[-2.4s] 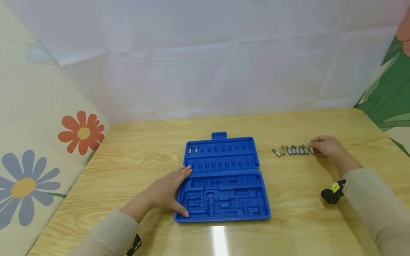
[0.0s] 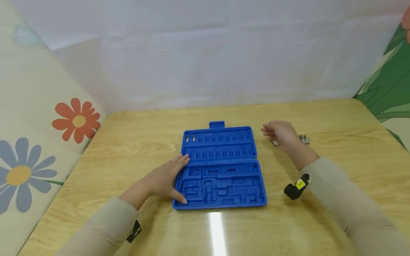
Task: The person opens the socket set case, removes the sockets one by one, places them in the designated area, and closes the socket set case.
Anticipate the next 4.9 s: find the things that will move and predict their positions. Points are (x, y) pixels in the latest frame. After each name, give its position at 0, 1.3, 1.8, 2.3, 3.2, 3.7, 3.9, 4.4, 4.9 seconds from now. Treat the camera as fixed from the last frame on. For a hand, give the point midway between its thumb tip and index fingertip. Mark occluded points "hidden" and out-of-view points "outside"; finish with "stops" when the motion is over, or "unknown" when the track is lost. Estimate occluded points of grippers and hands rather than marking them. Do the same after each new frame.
small silver bit socket: (194, 139) (194, 139) hidden hidden (192, 138) (203, 136) (215, 134) (258, 136) (293, 141)
right hand: (250, 125) (184, 136) (179, 135) (181, 134) (178, 135) (189, 130) (200, 130) (242, 131) (277, 136)

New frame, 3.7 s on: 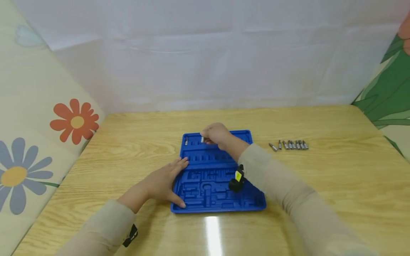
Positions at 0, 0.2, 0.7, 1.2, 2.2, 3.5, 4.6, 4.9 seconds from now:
small silver bit socket: (202, 139) (214, 138) (257, 140) (292, 146) (312, 146) stops
right hand: (188, 133) (200, 133) (242, 135) (276, 141) (294, 139) (294, 139) (299, 140) (295, 138)

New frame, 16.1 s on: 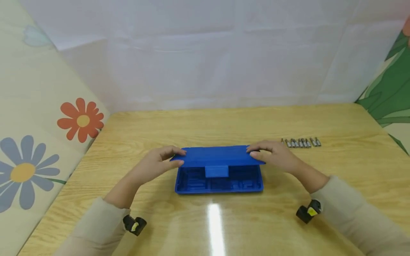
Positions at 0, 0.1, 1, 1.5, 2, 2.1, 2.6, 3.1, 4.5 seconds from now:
left hand: (173, 158) (178, 165) (208, 184) (207, 183) (208, 184) (207, 184) (207, 182) (208, 182) (200, 171)
right hand: (235, 152) (233, 158) (229, 173) (228, 173) unknown

